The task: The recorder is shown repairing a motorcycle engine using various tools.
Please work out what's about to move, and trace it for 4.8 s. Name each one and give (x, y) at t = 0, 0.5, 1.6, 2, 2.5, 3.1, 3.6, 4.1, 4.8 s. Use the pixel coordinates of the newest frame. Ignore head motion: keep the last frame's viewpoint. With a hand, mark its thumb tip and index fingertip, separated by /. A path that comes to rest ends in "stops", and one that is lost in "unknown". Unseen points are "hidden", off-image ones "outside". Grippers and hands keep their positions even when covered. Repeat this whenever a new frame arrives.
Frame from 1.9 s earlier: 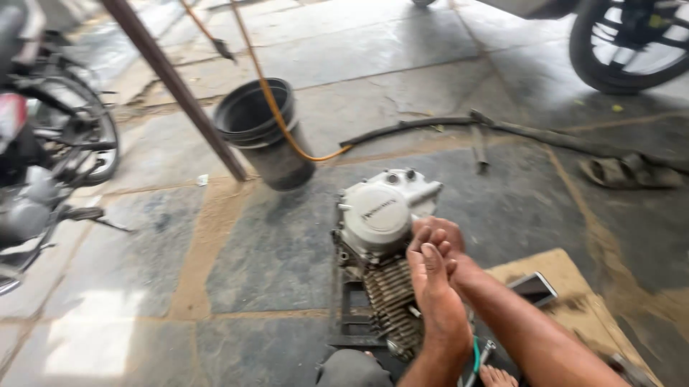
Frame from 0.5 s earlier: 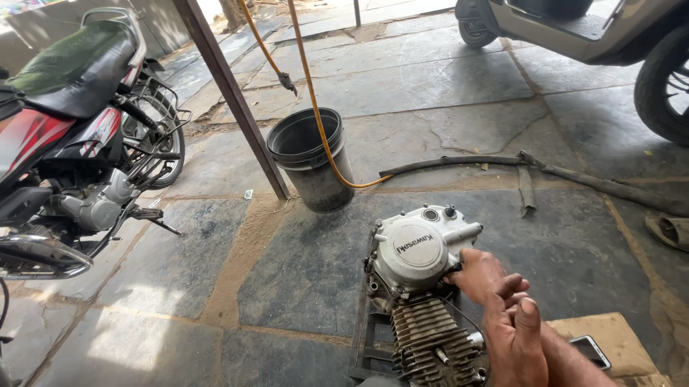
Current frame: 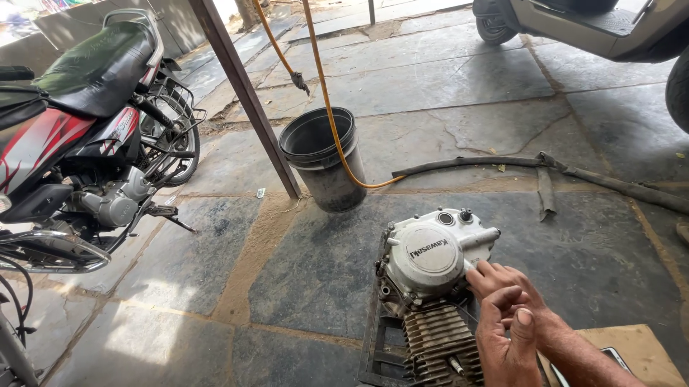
left hand: (521, 305)/(519, 291) (491, 293)/(517, 292) (464, 308)/(407, 241) (494, 321)/(392, 251) (569, 380)/(512, 281) (568, 336)/(515, 284) (533, 303)/(498, 280) (557, 331)/(520, 299) outside/(557, 339)
right hand: (472, 288)/(479, 284) (476, 289)/(481, 284) (469, 289)/(473, 286) (454, 280)/(466, 279) (487, 283)/(474, 289) (487, 297)/(477, 280) (492, 294)/(485, 284) (485, 282)/(483, 279) (463, 283)/(478, 275)

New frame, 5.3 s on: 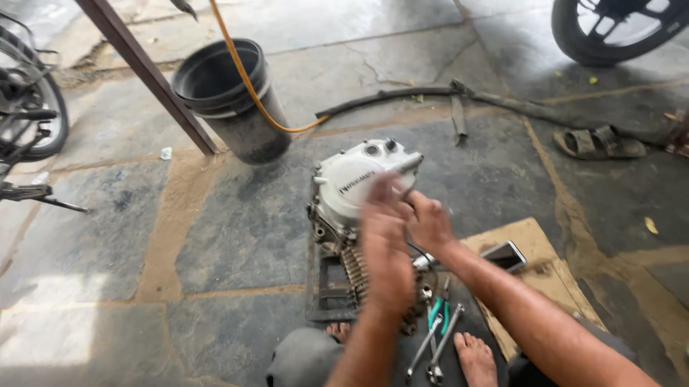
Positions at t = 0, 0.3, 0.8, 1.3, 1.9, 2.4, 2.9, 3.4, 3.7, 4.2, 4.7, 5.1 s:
left hand: (395, 222)/(388, 175) (358, 205)/(333, 173) (446, 262)/(427, 223) (505, 278)/(484, 235) (454, 209)/(431, 174) (370, 196)/(333, 165) (377, 198)/(335, 157) (379, 201)/(341, 160) (377, 201)/(337, 162) (377, 199)/(339, 162) (377, 200)/(340, 161) (373, 196)/(337, 158)
right hand: (399, 203)/(407, 205) (383, 218)/(387, 209) (389, 210)/(394, 211) (395, 208)/(405, 215) (399, 207)/(373, 199) (402, 204)/(396, 216) (392, 212)/(393, 220) (392, 212)/(397, 213) (395, 210)/(394, 212) (391, 208)/(402, 205) (389, 210)/(400, 214) (393, 200)/(385, 214)

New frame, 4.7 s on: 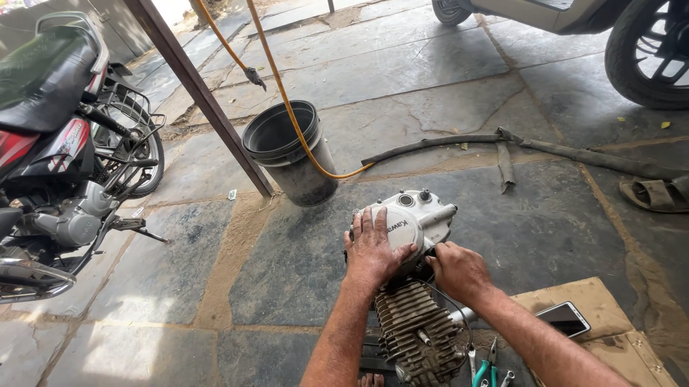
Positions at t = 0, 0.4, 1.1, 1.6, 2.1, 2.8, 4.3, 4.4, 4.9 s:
small metal ring spanner: (432, 253) (438, 249) (447, 252) (442, 251) (433, 255) hidden (434, 257) stops
right hand: (430, 258)/(441, 262) (434, 247)/(426, 261) (445, 248)/(431, 260) (444, 246)/(438, 256) (431, 262)/(441, 255) (436, 258)/(444, 265) (439, 250)/(434, 256) stops

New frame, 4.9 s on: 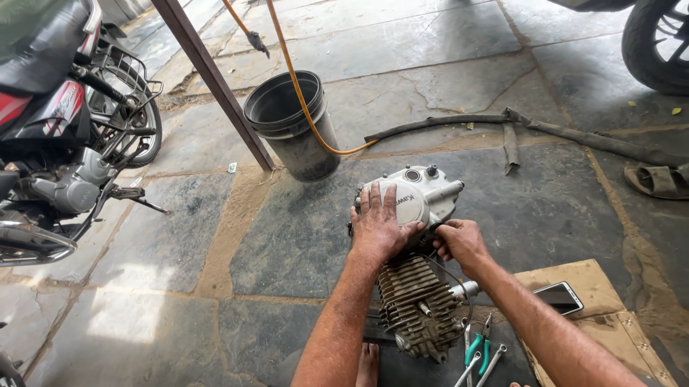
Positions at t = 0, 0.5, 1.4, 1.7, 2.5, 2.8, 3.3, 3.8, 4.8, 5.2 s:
right hand: (439, 229)/(434, 234) (437, 232)/(449, 235) (436, 231)/(448, 236) (434, 232)/(446, 236) (436, 226)/(443, 235) (437, 225)/(441, 237) (436, 224)/(438, 237) (434, 230)/(446, 229) stops

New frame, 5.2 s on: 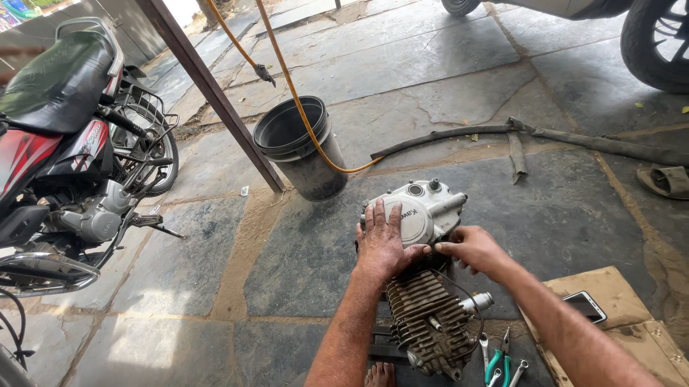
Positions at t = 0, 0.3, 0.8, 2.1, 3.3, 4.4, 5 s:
right hand: (439, 246)/(449, 248) (444, 241)/(442, 252) (446, 243)/(449, 249) (447, 246)/(450, 245) (452, 243)/(456, 241) (446, 243)/(454, 252) (462, 235)/(443, 253)

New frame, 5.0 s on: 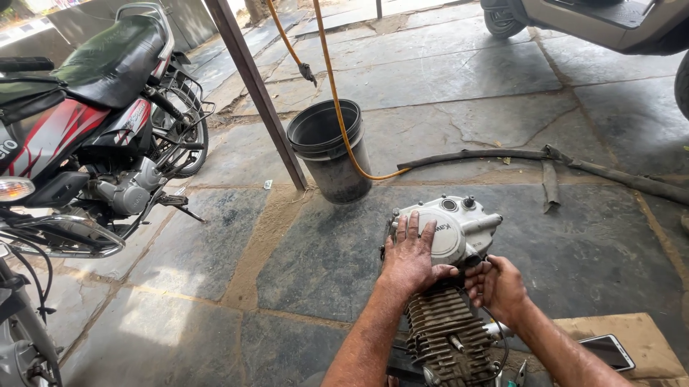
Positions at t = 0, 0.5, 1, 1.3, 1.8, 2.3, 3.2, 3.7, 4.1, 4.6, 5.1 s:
small metal ring spanner: (483, 266) (476, 262) (481, 263) (480, 264) (473, 263) (472, 263) (479, 264) (475, 265) stops
right hand: (492, 257)/(470, 273) (470, 258)/(472, 276) (478, 266)/(476, 278) (478, 268)/(480, 281) (473, 268)/(484, 275) (471, 268)/(481, 274) (473, 263)/(460, 275) (467, 273)/(480, 274) (468, 274)/(480, 276) (470, 264)/(477, 275) (471, 260)/(471, 279)

